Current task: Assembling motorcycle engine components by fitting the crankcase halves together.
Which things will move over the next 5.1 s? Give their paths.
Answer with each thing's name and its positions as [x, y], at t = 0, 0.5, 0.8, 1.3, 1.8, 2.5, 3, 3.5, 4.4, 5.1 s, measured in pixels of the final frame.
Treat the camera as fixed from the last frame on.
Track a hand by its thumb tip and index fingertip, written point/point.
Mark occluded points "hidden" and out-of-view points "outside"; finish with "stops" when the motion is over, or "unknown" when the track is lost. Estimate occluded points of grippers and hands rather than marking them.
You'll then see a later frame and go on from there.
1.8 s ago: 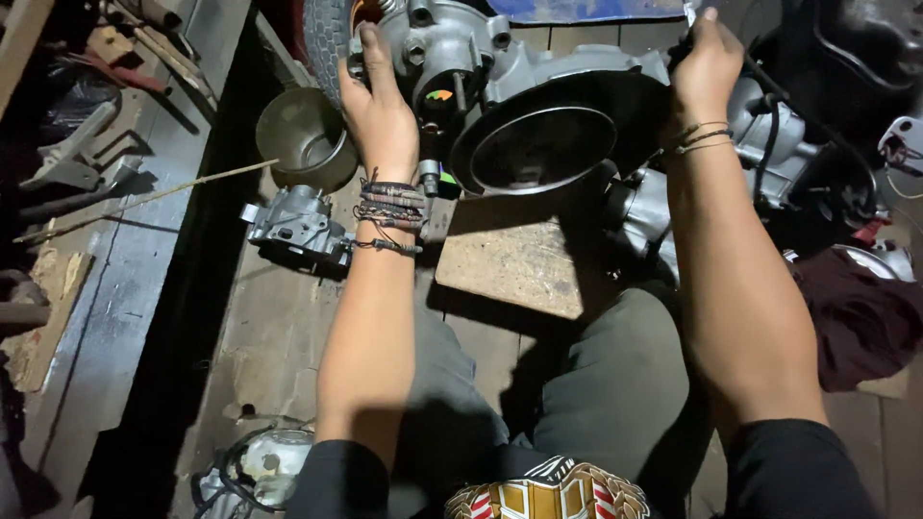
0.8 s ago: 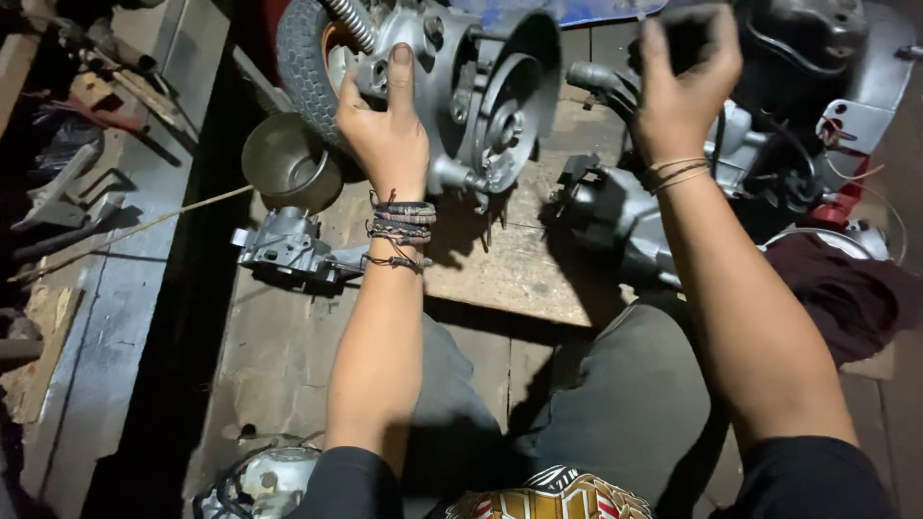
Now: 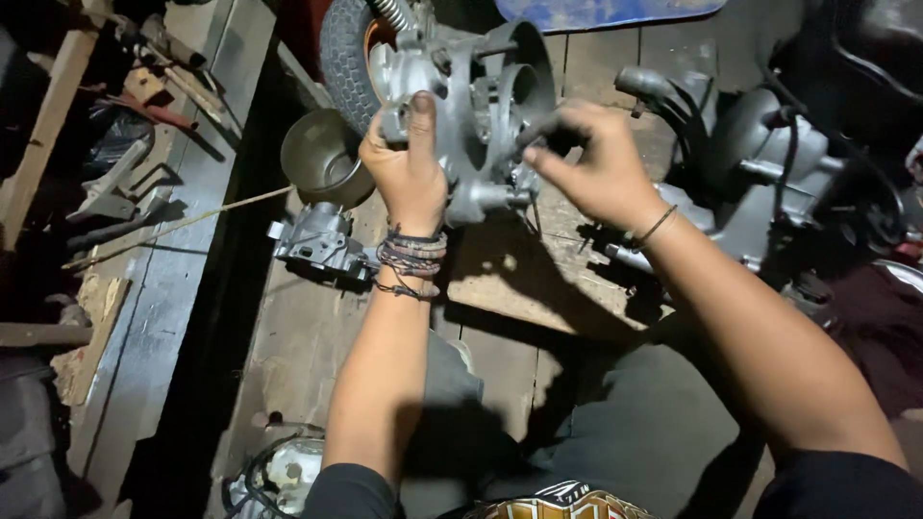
silver crankcase half: [469, 115] [497, 113] [542, 132] [557, 143] [537, 141] [522, 128] [502, 137] [500, 141] [513, 150] [487, 152]
small dark wire brush: [545, 134] [565, 124] [724, 11] [645, 82] [583, 104] [607, 92] [581, 85] [545, 117] [526, 105] [507, 89]
left hand: [421, 99]/[430, 107] [465, 107]/[459, 104] [477, 130]/[470, 139] [471, 98]/[478, 28] [520, 160]/[480, 53] [491, 118]/[456, 28] [461, 137]/[424, 57] [463, 136]/[438, 64] [479, 141]/[403, 15] [461, 137]/[399, 33]
right hand: [523, 152]/[525, 142] [556, 131]/[554, 127] [728, 20]/[738, 20] [641, 86]/[650, 79] [593, 114]/[606, 96] [588, 96]/[597, 94] [573, 85]/[571, 87] [532, 132]/[535, 120] [523, 104]/[523, 97] [492, 100]/[487, 98]

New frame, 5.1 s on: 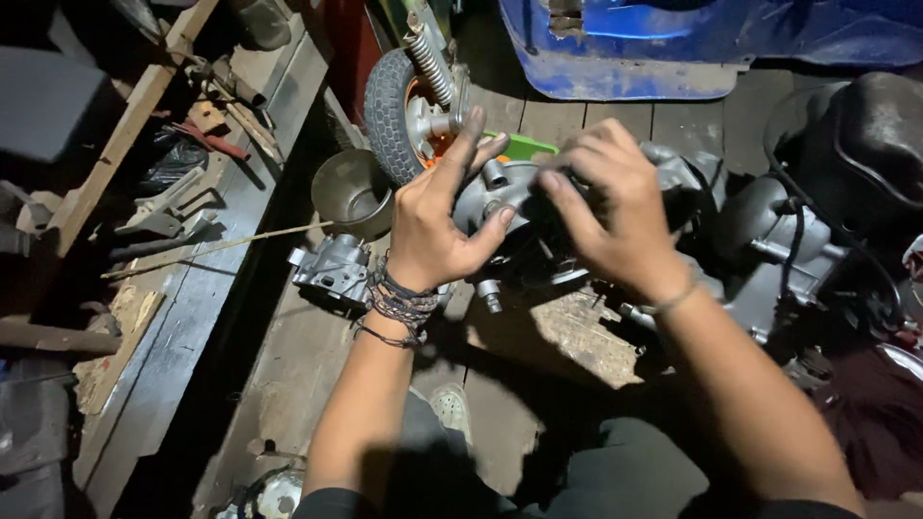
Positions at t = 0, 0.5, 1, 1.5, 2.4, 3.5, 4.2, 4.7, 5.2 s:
silver crankcase half: [534, 219] [521, 214] [526, 213] [528, 218] [551, 221] [534, 222] [548, 219] stops
small dark wire brush: [555, 169] [554, 160] [560, 141] [553, 163] [580, 162] [554, 210] [616, 149] [595, 157] [571, 170]
left hand: [509, 203]/[473, 118] [489, 205]/[480, 146] [491, 211]/[480, 152] [497, 218]/[483, 162] [504, 216]/[490, 163] [519, 216]/[501, 162] [507, 205]/[491, 157] [520, 210]/[502, 153] [553, 217]/[519, 147]
right hand: [541, 176]/[536, 173] [547, 152]/[561, 169] [575, 125]/[565, 139] [553, 148]/[554, 156] [588, 151]/[598, 159] [556, 204]/[553, 204] [629, 126]/[627, 145] [604, 144]/[610, 154] [577, 154]/[588, 165]

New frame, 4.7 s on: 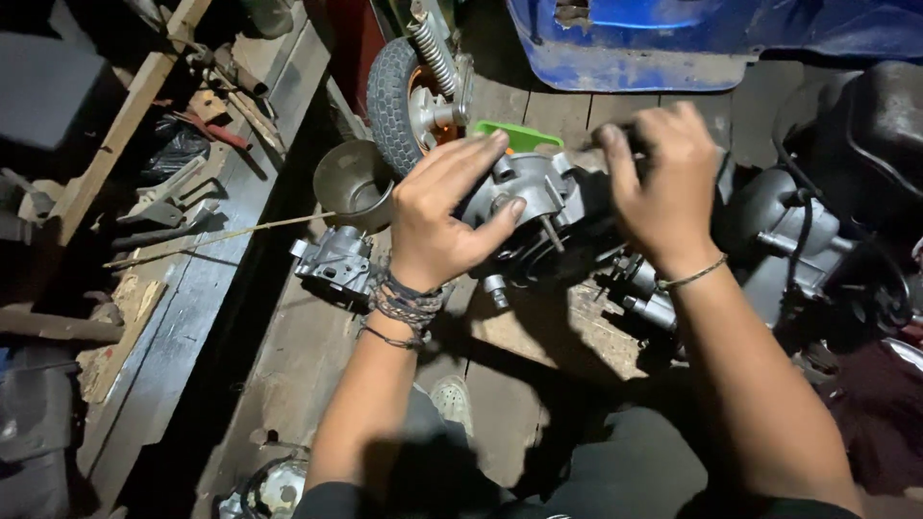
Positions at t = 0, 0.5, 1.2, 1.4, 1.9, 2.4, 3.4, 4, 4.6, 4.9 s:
silver crankcase half: [560, 209] [558, 203] [579, 201] [584, 201] [579, 198] [575, 185] [565, 171] [562, 180] [578, 170] [577, 168]
small dark wire brush: [603, 147] [578, 159] [613, 153] [639, 128] [609, 160] [634, 126] [566, 200] [588, 181] [596, 179] [583, 201]
left hand: [526, 201]/[508, 142] [559, 208]/[525, 136] [550, 203]/[524, 136] [559, 210]/[532, 143] [568, 211]/[533, 132] [567, 202]/[496, 121] [524, 232]/[477, 131] [552, 208]/[474, 124] [571, 206]/[554, 138] [557, 203]/[540, 132]
right hand: [612, 134]/[618, 143] [585, 142]/[595, 154] [619, 137]/[629, 157] [645, 108]/[650, 118] [609, 149]/[628, 159] [628, 108]/[652, 136] [563, 179]/[574, 179] [586, 177]/[604, 168] [595, 177]/[606, 174] [590, 214]/[594, 192]

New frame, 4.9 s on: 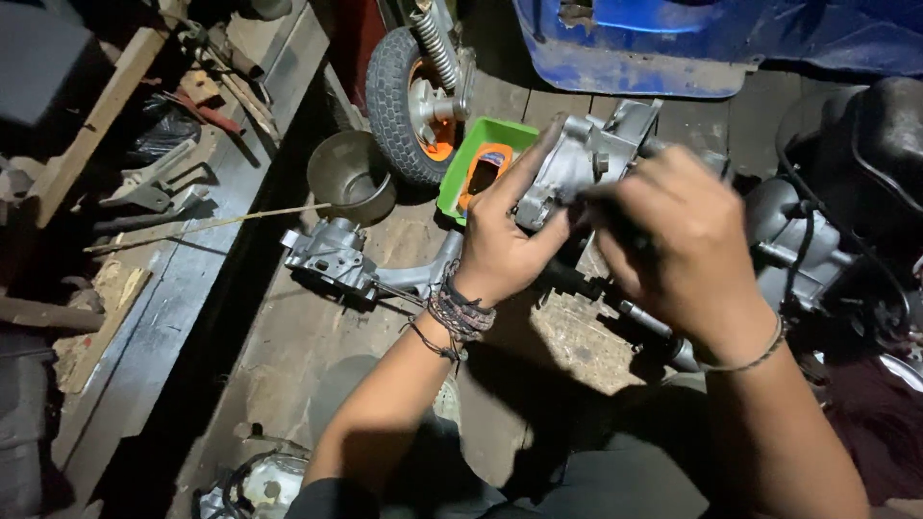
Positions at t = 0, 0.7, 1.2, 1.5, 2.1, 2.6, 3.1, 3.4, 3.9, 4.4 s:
small dark wire brush: [594, 205] [590, 193] [585, 198] [572, 203] [592, 171] [617, 162] [584, 174] [632, 152] [615, 171] [606, 181]
left hand: [565, 206]/[553, 131] [565, 208]/[561, 136] [557, 216]/[560, 137] [547, 217]/[552, 136] [574, 208]/[559, 136] [572, 200]/[549, 128] [561, 202]/[547, 129] [585, 206]/[554, 129] [579, 210]/[560, 138] [578, 211]/[563, 137]
right hand: [601, 218]/[607, 197] [610, 176]/[592, 168] [591, 212]/[591, 203] [584, 208]/[579, 191] [604, 156]/[597, 149] [625, 152]/[628, 149] [628, 167]/[601, 149] [648, 167]/[657, 154] [615, 160]/[627, 168] [612, 200]/[625, 172]

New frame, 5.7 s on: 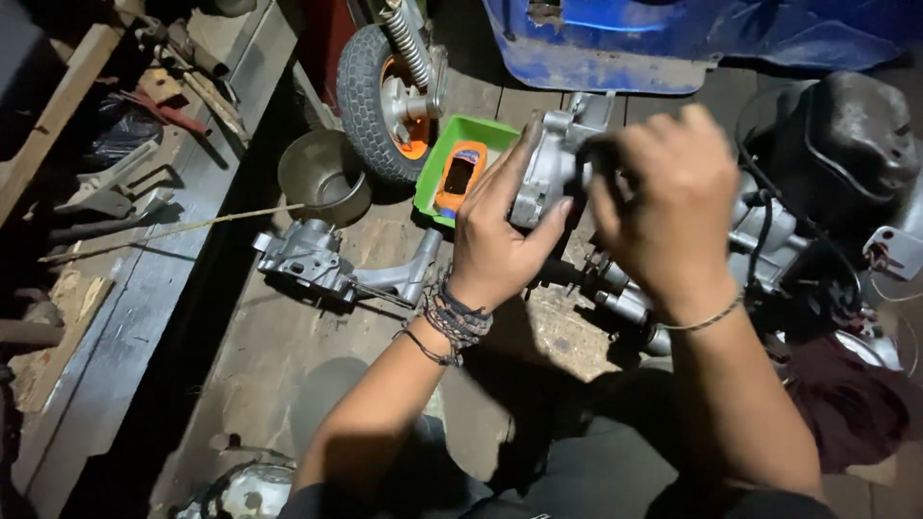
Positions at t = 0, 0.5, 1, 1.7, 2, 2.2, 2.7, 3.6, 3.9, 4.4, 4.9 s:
silver crankcase half: [562, 161] [565, 166] [566, 163] [575, 165] [574, 166] [570, 163] [575, 170] stops
small dark wire brush: [597, 153] [605, 150] [600, 165] [605, 168] [620, 148] [602, 163] [623, 155] [620, 164] [608, 170] [605, 174] [593, 191]
left hand: [562, 201]/[534, 130] [579, 208]/[541, 136] [569, 209]/[542, 135] [571, 211]/[552, 137] [579, 206]/[547, 135] [561, 215]/[546, 137] [578, 211]/[543, 141] [578, 214]/[542, 142] [563, 211]/[537, 134] [553, 224]/[542, 139] [560, 225]/[550, 140]
right hand: [601, 175]/[618, 158] [610, 163]/[621, 160] [600, 171]/[599, 163] [598, 180]/[608, 171] [626, 155]/[636, 155] [594, 172]/[606, 168] [629, 158]/[630, 157] [636, 173]/[635, 155] [624, 195]/[622, 159] [616, 196]/[619, 166] [600, 206]/[603, 182]

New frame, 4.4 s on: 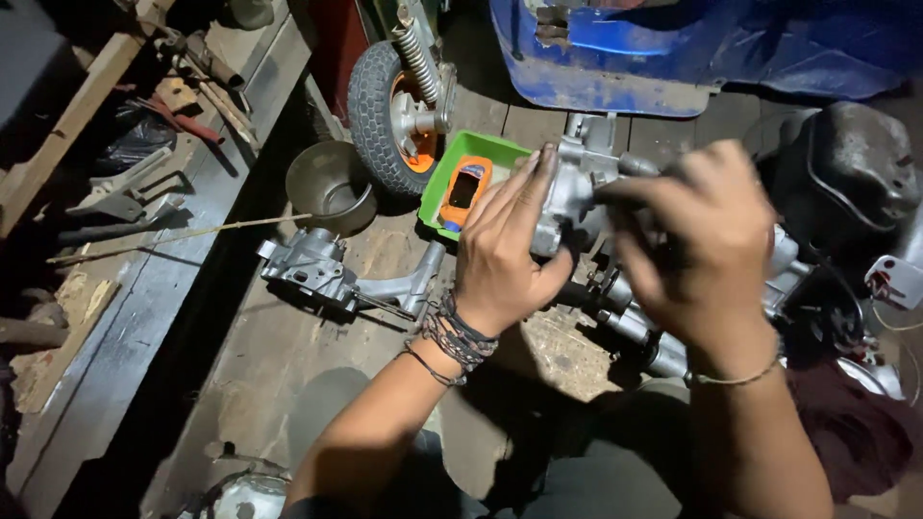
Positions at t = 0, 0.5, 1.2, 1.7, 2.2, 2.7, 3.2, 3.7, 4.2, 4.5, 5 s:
silver crankcase half: [577, 185] [583, 186] [581, 184] [583, 186] [589, 185] [577, 183] [580, 185] [576, 184] [574, 185] [583, 186] [597, 199]
small dark wire brush: [609, 196] [597, 212] [599, 211] [619, 191] [630, 174] [601, 180] [613, 191] [591, 217] [593, 215] [588, 224] [621, 207]
left hand: [556, 242]/[548, 159] [564, 243]/[556, 161] [558, 239]/[548, 159] [579, 232]/[546, 157] [589, 233]/[518, 152] [571, 230]/[514, 150] [570, 235]/[515, 155] [551, 247]/[510, 151] [555, 250]/[510, 156] [563, 243]/[515, 155] [576, 244]/[531, 153]
right hand: [619, 217]/[622, 189] [603, 226]/[607, 203] [621, 222]/[612, 201] [629, 190]/[627, 182] [645, 192]/[642, 169] [605, 177]/[605, 168] [611, 190]/[612, 188] [589, 214]/[589, 205] [598, 212]/[594, 207] [593, 226]/[588, 219] [621, 205]/[622, 194]

